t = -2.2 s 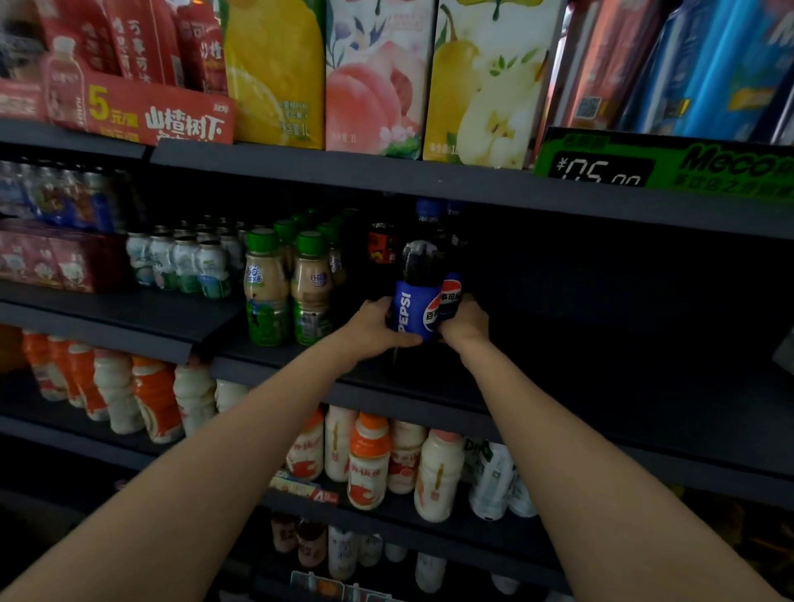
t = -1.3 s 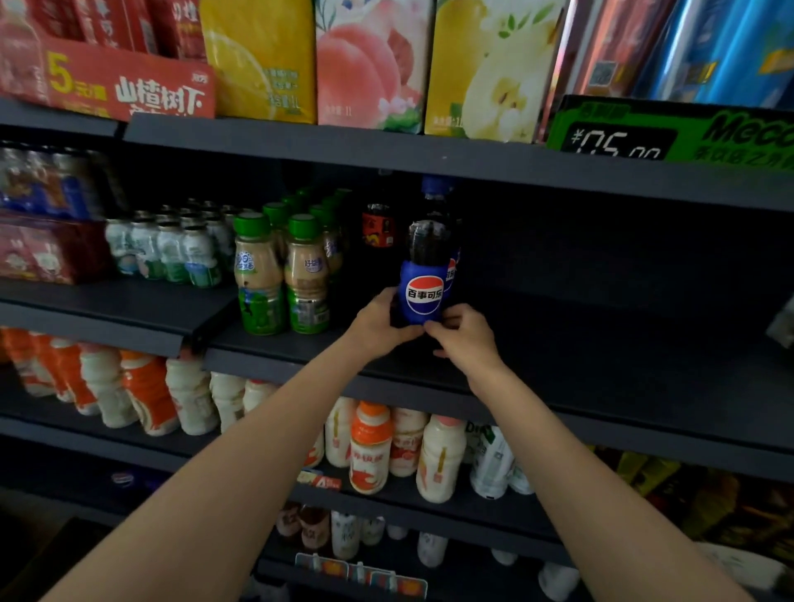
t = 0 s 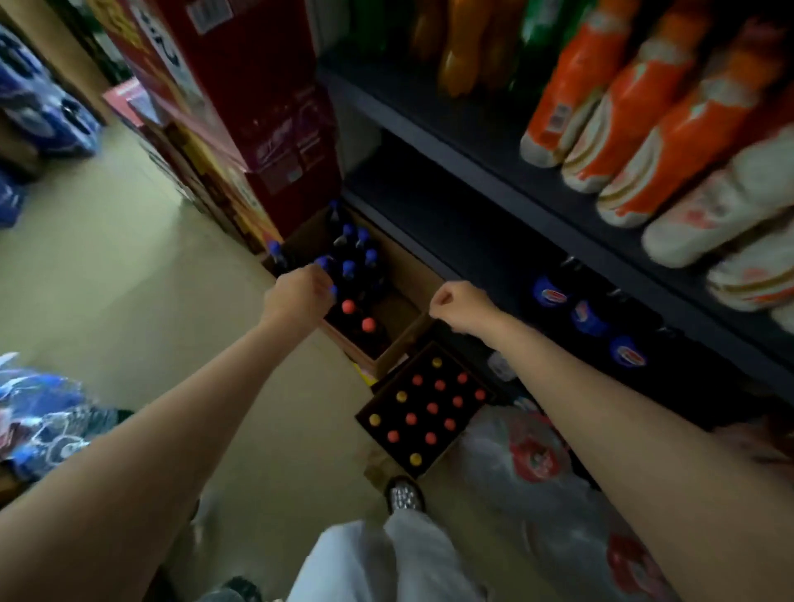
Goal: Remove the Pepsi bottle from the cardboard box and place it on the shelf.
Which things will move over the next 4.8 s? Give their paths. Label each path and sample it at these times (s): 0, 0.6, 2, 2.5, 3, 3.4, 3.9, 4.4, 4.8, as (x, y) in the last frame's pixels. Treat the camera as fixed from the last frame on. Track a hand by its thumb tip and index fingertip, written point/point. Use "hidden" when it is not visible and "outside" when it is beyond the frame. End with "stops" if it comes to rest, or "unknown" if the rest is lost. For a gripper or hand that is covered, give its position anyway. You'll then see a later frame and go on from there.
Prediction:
Pepsi bottle with blue cap: hidden (324, 259) (474, 249) hidden hidden hidden hidden hidden hidden
Pepsi bottle with blue cap: (371, 269) (371, 269) (544, 267) hidden hidden hidden hidden hidden hidden
left hand: (324, 293)/(328, 282) (335, 273)/(339, 255) (516, 205)/(509, 168) unknown
right hand: (428, 305)/(428, 308) (380, 278)/(363, 253) (551, 214)/(562, 181) unknown

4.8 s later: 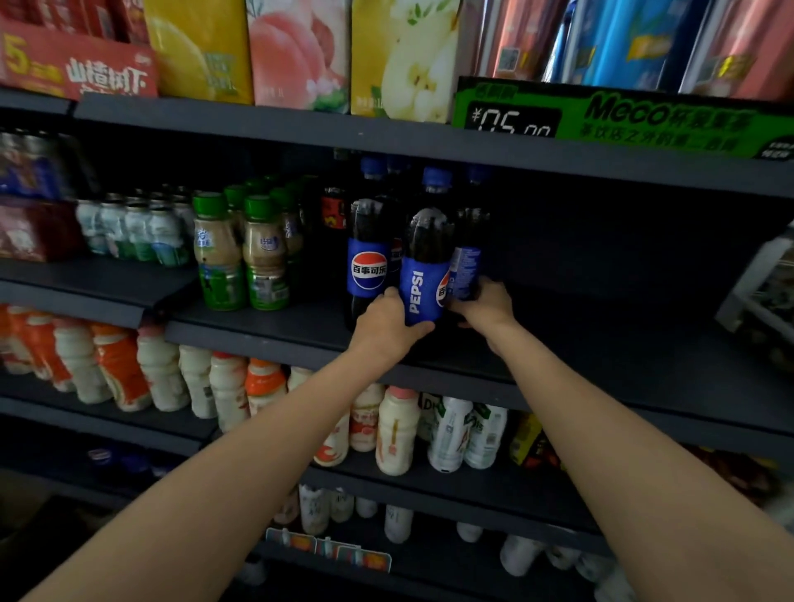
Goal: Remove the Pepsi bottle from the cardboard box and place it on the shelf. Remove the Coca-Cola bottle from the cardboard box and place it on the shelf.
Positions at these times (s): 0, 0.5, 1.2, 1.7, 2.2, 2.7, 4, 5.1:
Pepsi bottle with blue cap: (427, 267) (433, 255) (439, 247) (439, 242) (440, 242) hidden hidden hidden
Pepsi bottle with blue cap: (468, 254) (469, 249) (462, 239) stops
left hand: (430, 321)/(401, 300) (437, 309)/(409, 293) (435, 298)/(413, 282) (424, 298)/(415, 284) (418, 306)/(422, 282) (136, 369)/(130, 346) outside outside
right hand: (440, 302)/(456, 283) (454, 293)/(469, 265) (427, 286)/(442, 254) (415, 278)/(447, 256) (430, 280)/(455, 261) (111, 360)/(100, 344) outside outside

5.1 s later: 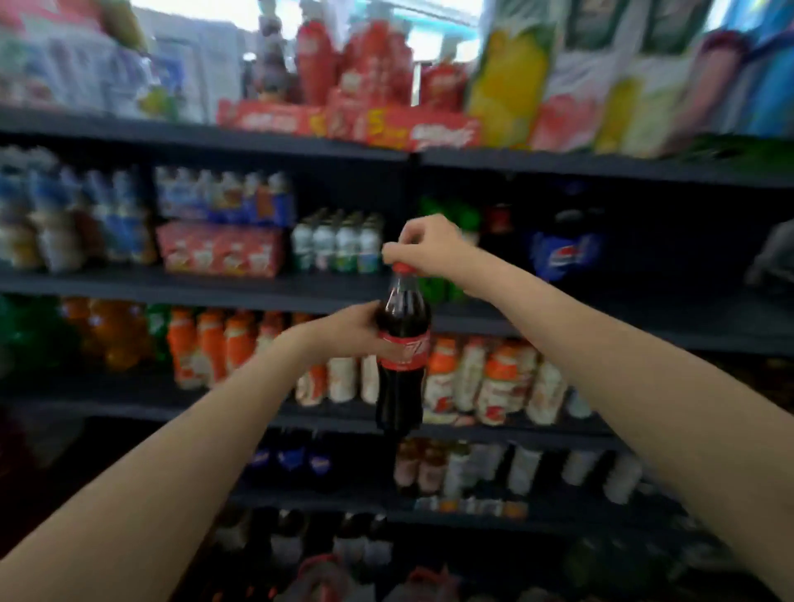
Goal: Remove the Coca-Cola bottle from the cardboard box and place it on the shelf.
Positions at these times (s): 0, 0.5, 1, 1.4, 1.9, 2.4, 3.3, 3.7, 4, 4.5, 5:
Coca-Cola bottle with red cap: (402, 350) outside outside outside outside (787, 234) hidden hidden hidden hidden hidden
left hand: (408, 354)/(412, 320) (786, 300)/(747, 271) outside outside/(781, 255) (786, 279)/(768, 250) (761, 279)/(744, 261) (541, 367)/(523, 363) (277, 524)/(279, 521) (92, 566)/(96, 558) outside/(3, 568) outside/(28, 581)
right hand: (376, 253)/(400, 262) (759, 313)/(755, 276) outside (777, 257)/outside (765, 274)/(776, 264) (758, 264)/(768, 258) (562, 361)/(552, 365) (350, 473)/(345, 470) (198, 524)/(196, 520) (120, 536)/(105, 533) (80, 599)/(76, 600)

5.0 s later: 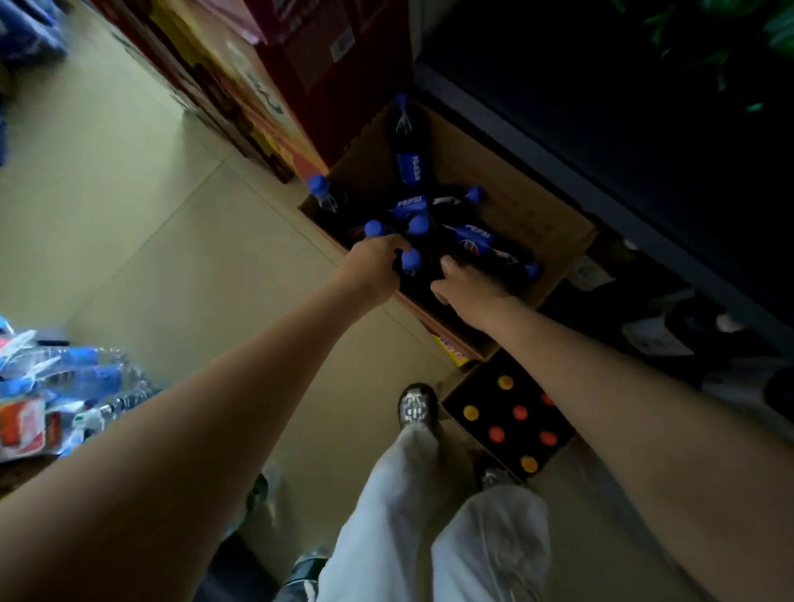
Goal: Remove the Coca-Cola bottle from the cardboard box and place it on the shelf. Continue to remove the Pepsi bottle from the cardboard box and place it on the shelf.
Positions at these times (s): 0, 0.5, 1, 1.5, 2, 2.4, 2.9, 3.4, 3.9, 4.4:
Coca-Cola bottle with red cap: (443, 295) outside hidden hidden hidden hidden hidden hidden hidden hidden
left hand: (388, 268)/(407, 246) (785, 440)/outside unknown
right hand: (449, 294)/(439, 283) outside unknown

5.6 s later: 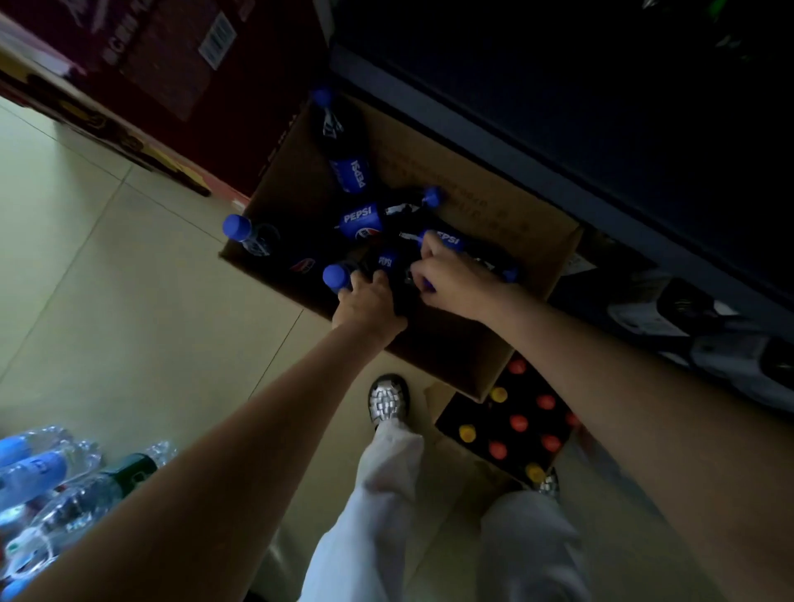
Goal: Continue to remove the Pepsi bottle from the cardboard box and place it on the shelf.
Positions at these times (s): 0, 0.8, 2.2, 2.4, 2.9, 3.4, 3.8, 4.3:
Pepsi bottle with blue cap: (382, 279) (454, 289) hidden hidden hidden hidden hidden hidden
Pepsi bottle with blue cap: (416, 285) (569, 319) hidden hidden hidden hidden hidden hidden
left hand: (397, 320)/(382, 278) (465, 327)/(443, 259) unknown
right hand: (423, 291)/(426, 288) (570, 315)/(566, 280) unknown

